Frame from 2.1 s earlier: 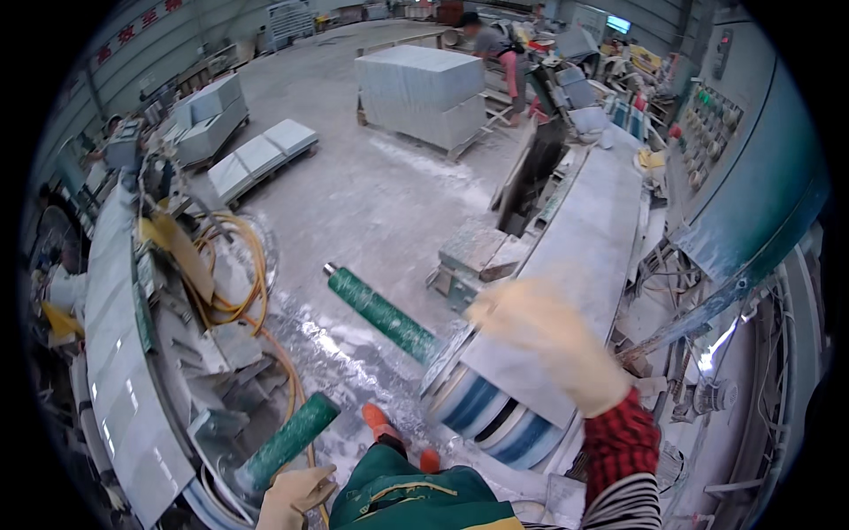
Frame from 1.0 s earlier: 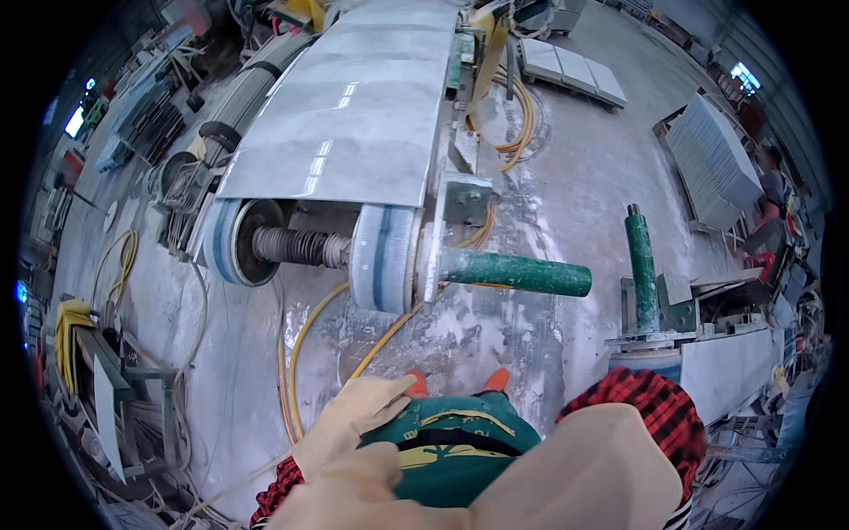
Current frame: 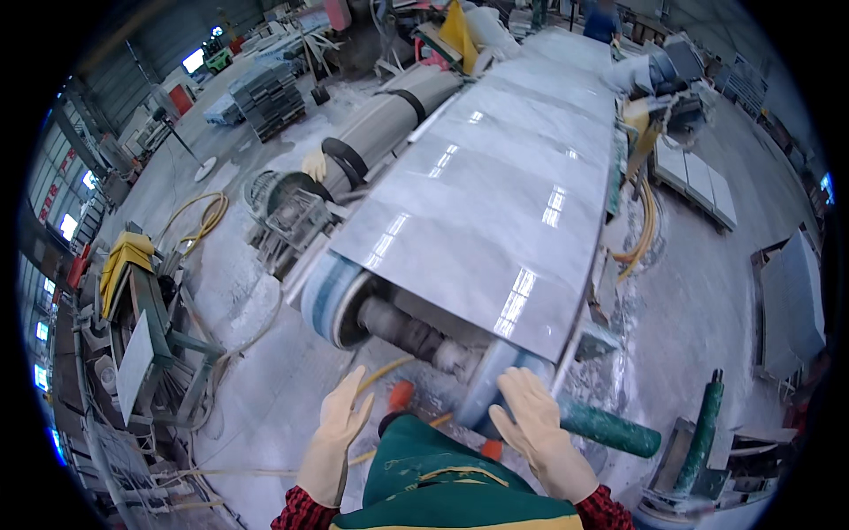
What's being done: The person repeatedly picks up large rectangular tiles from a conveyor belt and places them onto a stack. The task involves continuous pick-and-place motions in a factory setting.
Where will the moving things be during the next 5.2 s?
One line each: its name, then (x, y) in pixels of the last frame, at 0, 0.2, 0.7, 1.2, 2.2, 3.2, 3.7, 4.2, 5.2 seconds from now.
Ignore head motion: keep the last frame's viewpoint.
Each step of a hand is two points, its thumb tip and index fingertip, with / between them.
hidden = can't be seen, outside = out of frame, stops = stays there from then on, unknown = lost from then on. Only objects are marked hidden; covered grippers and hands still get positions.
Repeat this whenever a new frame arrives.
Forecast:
left hand: (371, 396)/(362, 368) (365, 324)/(358, 293) (369, 264)/(374, 245) (362, 256)/(369, 240) (371, 258)/(375, 240) (370, 264)/(373, 245) (367, 256)/(372, 239) (276, 355)/(274, 338) outside
right hand: (499, 406)/(505, 384) (502, 373)/(520, 348) (509, 351)/(527, 333) (501, 341)/(516, 323) (480, 309)/(492, 298) (506, 352)/(528, 332) (504, 346)/(529, 325) (517, 344)/(537, 327) (385, 378)/(399, 371)

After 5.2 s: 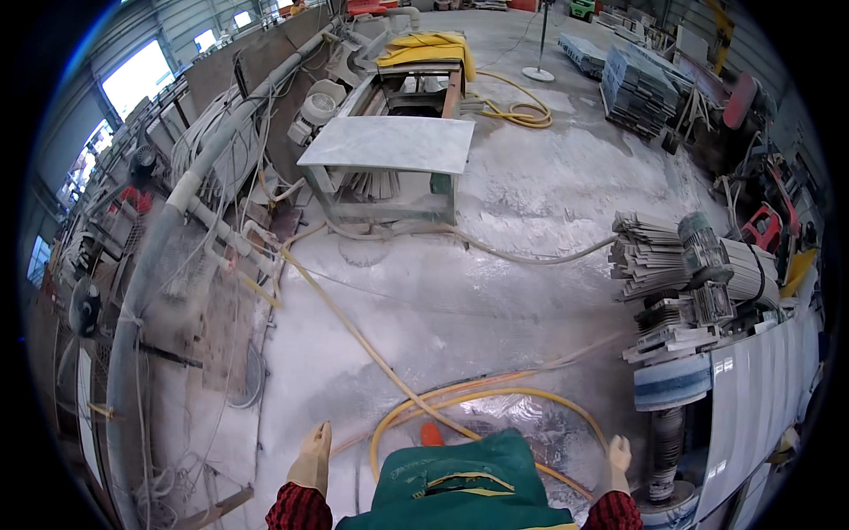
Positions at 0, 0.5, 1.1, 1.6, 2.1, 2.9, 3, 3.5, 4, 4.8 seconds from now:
large rectangular light-gray marble tile: (389, 143) (389, 143) (389, 143) (409, 157) (476, 179) (688, 392) (694, 418) outside outside outside
left hand: (327, 425)/(325, 424) (323, 295)/(320, 286) (355, 157)/(355, 143) (367, 123)/(383, 117) (426, 110)/(419, 112) (695, 284)/(680, 271) (705, 314)/(690, 301) (664, 516)/(645, 505) outside outside
right hand: (615, 437)/(618, 438) (450, 303)/(454, 309) (388, 198)/(385, 213) (386, 186)/(377, 204) (448, 214)/(427, 231) (626, 413)/(607, 412) (637, 441)/(626, 450) outside outside outside

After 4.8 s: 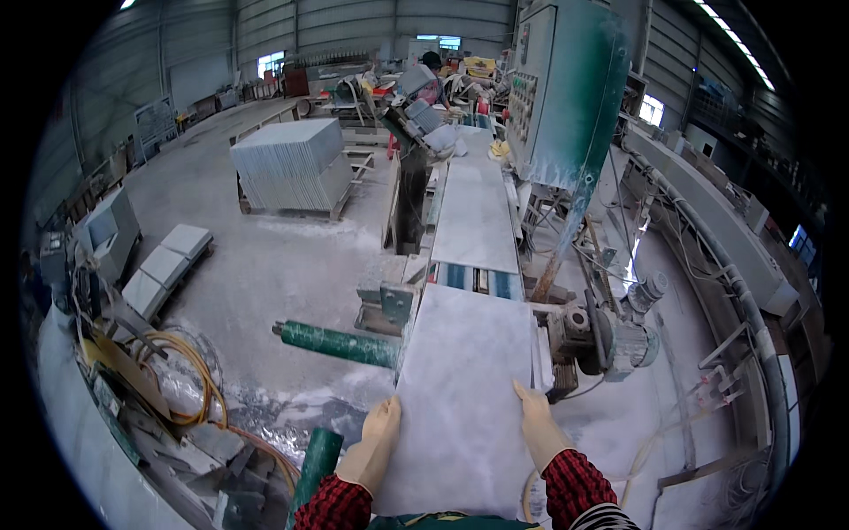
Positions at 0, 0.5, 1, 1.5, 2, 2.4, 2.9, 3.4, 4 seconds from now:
large rectangular light-gray marble tile: (460, 391) (460, 365) (462, 350) (465, 340) (464, 334) (465, 330) (467, 324) (473, 314) (440, 327)
left hand: (394, 398)/(395, 409) (397, 379)/(396, 393) (405, 360)/(403, 375) (408, 352)/(409, 373) (414, 343)/(408, 360) (414, 338)/(408, 353) (408, 343)/(400, 357) (430, 349)/(418, 321) (406, 356)/(390, 336)
right hand: (516, 386)/(517, 391) (509, 394)/(509, 387) (512, 412)/(516, 426) (512, 399)/(513, 414) (510, 396)/(517, 413) (510, 395)/(512, 408) (511, 384)/(515, 401) (525, 368)/(536, 385) (480, 345)/(485, 317)

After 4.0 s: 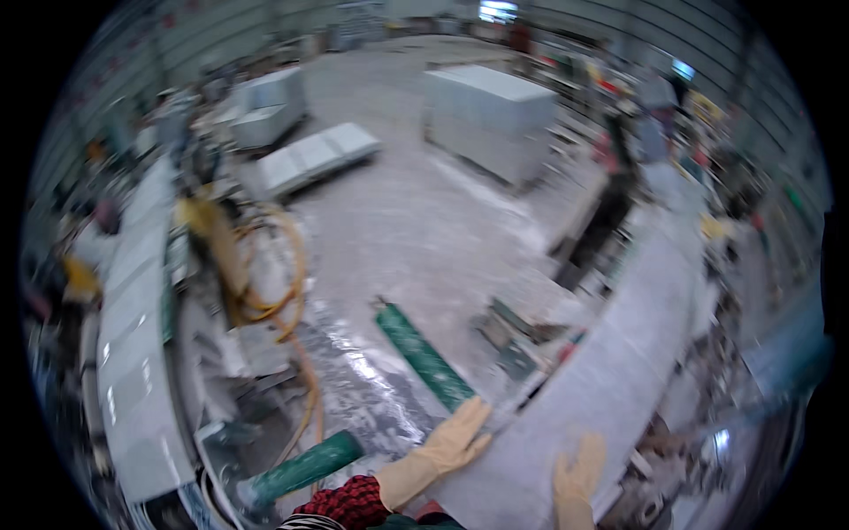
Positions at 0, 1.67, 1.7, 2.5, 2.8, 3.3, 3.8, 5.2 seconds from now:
large rectangular light-gray marble tile: (537, 444) (522, 493) stops
left hand: (485, 436)/(486, 406) (215, 464)/(194, 449) (216, 463)/(195, 448) (225, 471)/(207, 452) (187, 484)/(167, 464) (169, 485)/(154, 467) (173, 492)/(150, 469) (139, 472)/(132, 455)
right hand: (562, 459)/(589, 436) outside outside outside outside outside (194, 511)/(196, 505) (194, 482)/(185, 470)

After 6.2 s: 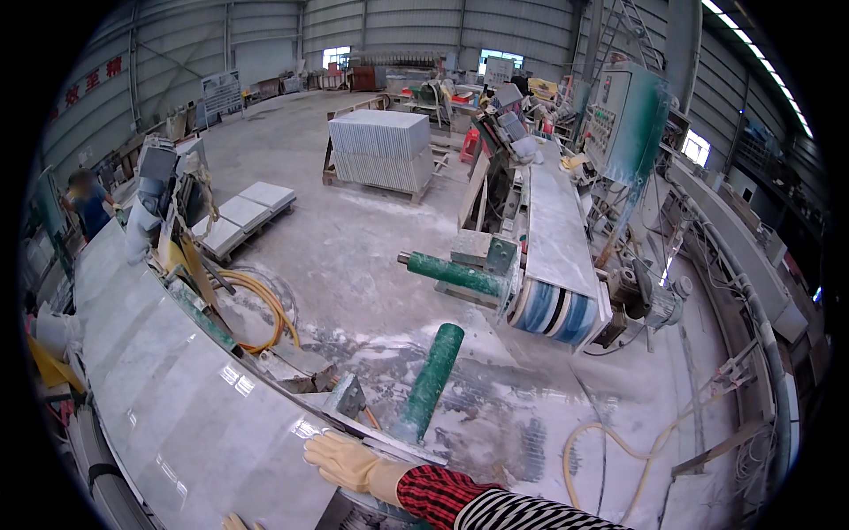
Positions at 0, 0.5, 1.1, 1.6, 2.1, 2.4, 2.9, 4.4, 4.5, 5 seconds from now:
left hand: (257, 529)/(232, 517) (255, 529)/(232, 516) outside/(232, 517) (256, 528)/(230, 516) (255, 529)/(231, 516) (256, 529)/(231, 516) (255, 529)/(231, 518) (263, 528)/(236, 517) (263, 528)/(236, 517) (275, 527)/(235, 515)

